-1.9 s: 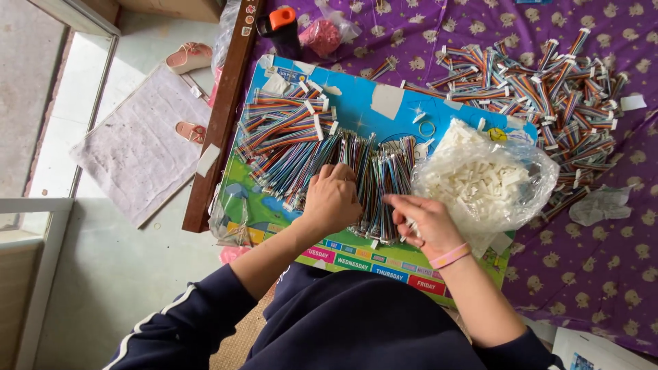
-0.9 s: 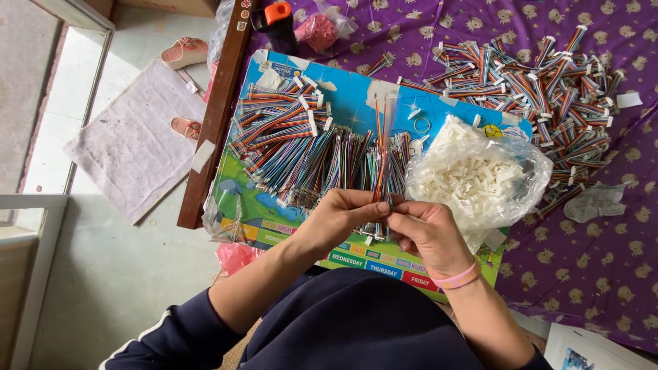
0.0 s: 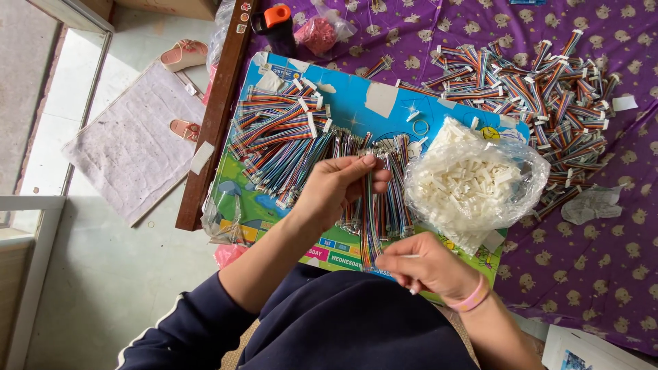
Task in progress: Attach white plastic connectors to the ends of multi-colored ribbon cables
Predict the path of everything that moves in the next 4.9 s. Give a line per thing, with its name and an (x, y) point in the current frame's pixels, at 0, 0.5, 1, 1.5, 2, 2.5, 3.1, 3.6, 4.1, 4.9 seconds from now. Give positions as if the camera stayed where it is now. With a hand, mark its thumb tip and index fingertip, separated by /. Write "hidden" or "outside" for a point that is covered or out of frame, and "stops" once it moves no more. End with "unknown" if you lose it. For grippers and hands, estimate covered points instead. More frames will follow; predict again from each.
multi-colored ribbon cable: (368, 214) (369, 227) (365, 227) (356, 227) (353, 223) (349, 230) (343, 227) (324, 227) (317, 225) (314, 222)
handful of white plastic connectors: (413, 286) hidden hidden hidden (412, 216) (416, 215) (405, 222) (414, 223) (422, 224) (422, 224)
left hand: (372, 161)/(382, 167) (398, 198)/(396, 210) (393, 195)/(385, 206) (393, 198)/(391, 212) (386, 196)/(385, 205) (382, 206)/(383, 215) (384, 215)/(383, 220) (371, 228)/(370, 229) stops
right hand: (375, 263)/(398, 281) (411, 171)/(399, 184) (401, 169)/(395, 184) (393, 171)/(386, 184) (396, 172)/(396, 203) (404, 193)/(393, 177) (395, 188)/(393, 193) (394, 214)/(381, 211) (395, 224)/(384, 214) (391, 225)/(382, 213)

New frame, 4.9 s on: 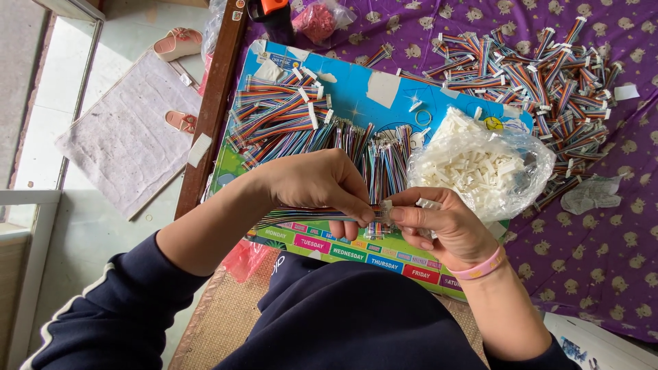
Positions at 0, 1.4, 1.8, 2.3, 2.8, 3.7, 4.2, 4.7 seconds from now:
multi-colored ribbon cable: (317, 215) (324, 220) (325, 211) (331, 206) (335, 202) (329, 185) (281, 122) (281, 122)
white plastic connector: (387, 212) (386, 203) (388, 208) (391, 201) (389, 200) (383, 184) (320, 124) (320, 124)
handful of white plastic connectors: (427, 216) (425, 208) (425, 209) (423, 206) (421, 206) (419, 200) (417, 227) (411, 228)
left hand: (373, 221)/(372, 224) (373, 215)/(369, 226) (371, 212)/(367, 229) (379, 204)/(371, 223) (370, 205)/(358, 217) (364, 184)/(364, 188) (358, 215)/(359, 207) (384, 206)/(399, 196)
right hand: (395, 216)/(386, 204) (387, 209)/(383, 199) (386, 210)/(381, 205) (391, 206)/(385, 197) (390, 205)/(385, 197) (393, 186)/(384, 188) (400, 195)/(388, 205) (391, 189)/(386, 222)

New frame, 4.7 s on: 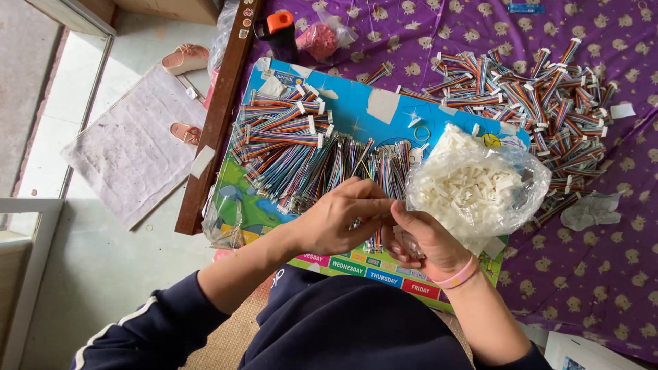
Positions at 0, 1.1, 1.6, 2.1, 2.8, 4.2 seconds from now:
multi-colored ribbon cable: (362, 175) (375, 186) (372, 232) (368, 231) (366, 232) (353, 232)
handful of white plastic connectors: (409, 243) hidden hidden hidden (416, 222) (412, 242)
left hand: (383, 220)/(398, 210) (388, 185)/(386, 201) (407, 199)/(399, 215) (401, 204)/(399, 216) (394, 208)/(391, 218) (392, 216)/(394, 224)
right hand: (390, 204)/(385, 236) (370, 245)/(392, 274) (408, 181)/(401, 197) (410, 184)/(400, 191) (409, 184)/(398, 196) (398, 210)/(389, 201)

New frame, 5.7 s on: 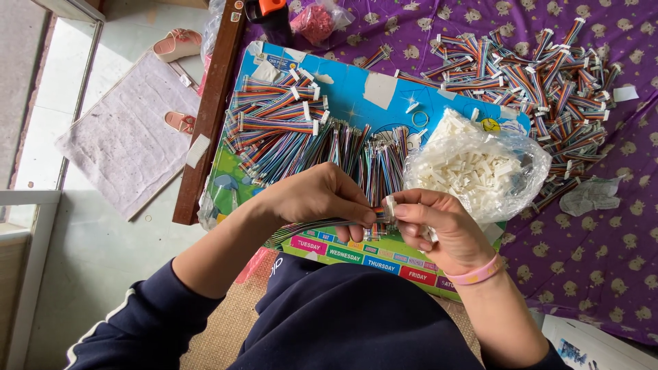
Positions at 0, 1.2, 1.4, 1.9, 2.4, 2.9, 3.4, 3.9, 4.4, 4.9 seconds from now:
multi-colored ribbon cable: (324, 222) (320, 215) (320, 216) (319, 218) (323, 222) (320, 212) (329, 201) (289, 126) (271, 103) (271, 103)
multi-colored ribbon cable: hidden hidden hidden hidden hidden hidden hidden hidden (354, 168) (375, 159)
white plastic connector: (390, 207) (391, 209) (391, 211) (390, 210) (384, 210) (380, 211) (385, 199) (338, 119) (298, 77) (298, 77)
handful of white plastic connectors: (429, 231) (429, 232) (429, 232) (428, 231) (417, 212) (412, 213) (413, 206) (419, 213) (415, 227) (411, 240)
left hand: (374, 223)/(375, 225) (374, 219)/(373, 225) (373, 220)/(372, 225) (371, 218)/(367, 225) (375, 217)/(367, 232) (368, 214)/(361, 233) (369, 197)/(358, 214) (326, 127)/(325, 124) (353, 183)/(342, 194) (378, 192)/(374, 200)
right hand: (399, 213)/(387, 201) (399, 217)/(388, 207) (400, 217)/(391, 207) (394, 216)/(387, 207) (385, 213)/(382, 207) (378, 218)/(377, 209) (383, 205)/(384, 196) (409, 172)/(393, 184) (376, 190)/(369, 203) (394, 208)/(381, 225)

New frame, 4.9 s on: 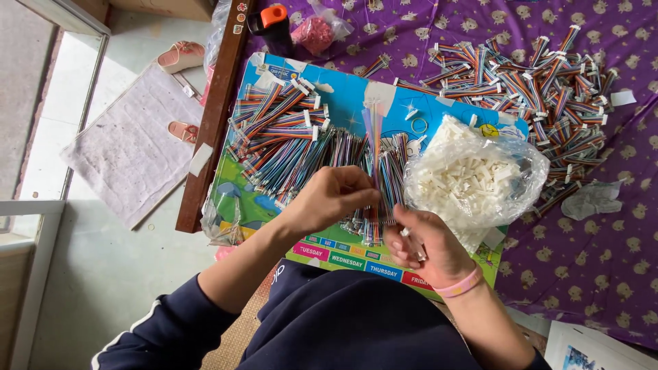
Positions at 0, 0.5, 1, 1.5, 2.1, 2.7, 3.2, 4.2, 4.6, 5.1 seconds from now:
multi-colored ribbon cable: (376, 164) (370, 174) (358, 211) (355, 239) (356, 235) (353, 236) (345, 218) (338, 234) (328, 229) (322, 229)
white plastic connector: hidden hidden hidden hidden hidden hidden (405, 199) (391, 212) (395, 219) (393, 220)
handful of white plastic connectors: (413, 245) hidden hidden hidden hidden hidden (419, 221) (428, 241) stops
left hand: (379, 197)/(375, 204) (388, 186)/(374, 210) (377, 155)/(387, 176) (406, 215)/(404, 227) (405, 210)/(400, 225) (402, 209)/(399, 220) (385, 188)/(386, 201) (385, 228)/(385, 238) (381, 232)/(381, 239) (377, 229)/(375, 239)
right hand: (395, 212)/(383, 229) (376, 234)/(389, 252) (393, 230)/(419, 264) (406, 185)/(390, 189) (406, 180)/(388, 192) (405, 180)/(390, 199) (421, 197)/(392, 178) (402, 220)/(386, 211) (404, 224)/(391, 210) (404, 225)/(392, 211)

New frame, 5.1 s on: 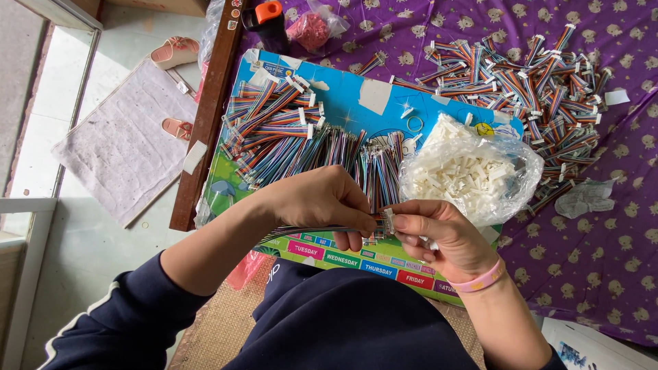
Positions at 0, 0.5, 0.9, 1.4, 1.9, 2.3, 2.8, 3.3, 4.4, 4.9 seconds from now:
multi-colored ribbon cable: (317, 229) (321, 225) (323, 221) (329, 225) (328, 227) (322, 221) (328, 208) (286, 110) (273, 107) (273, 107)
white plastic connector: (389, 220) (391, 218) (390, 218) (393, 219) (389, 214) (379, 222) (384, 206) hidden (309, 111) (309, 111)
handful of white plastic connectors: (429, 243) (432, 241) (429, 235) (427, 224) (420, 223) (414, 226) (413, 217) hidden (414, 256) hidden
left hand: (372, 229)/(370, 239) (376, 230)/(376, 237) (376, 227)/(376, 234) (380, 231)/(378, 239) (380, 226)/(377, 239) (370, 228)/(365, 244) (375, 210)/(366, 227) (328, 135)/(325, 111) (389, 205)/(374, 212) (397, 211)/(386, 231)
right hand: (400, 224)/(388, 211) (396, 222)/(386, 212) (393, 224)/(387, 217) (397, 222)/(392, 217) (388, 218)/(387, 214) (377, 227)/(378, 222) (384, 210)/(385, 206) (396, 203)/(396, 221) (393, 225)/(392, 238) (381, 228)/(394, 244)

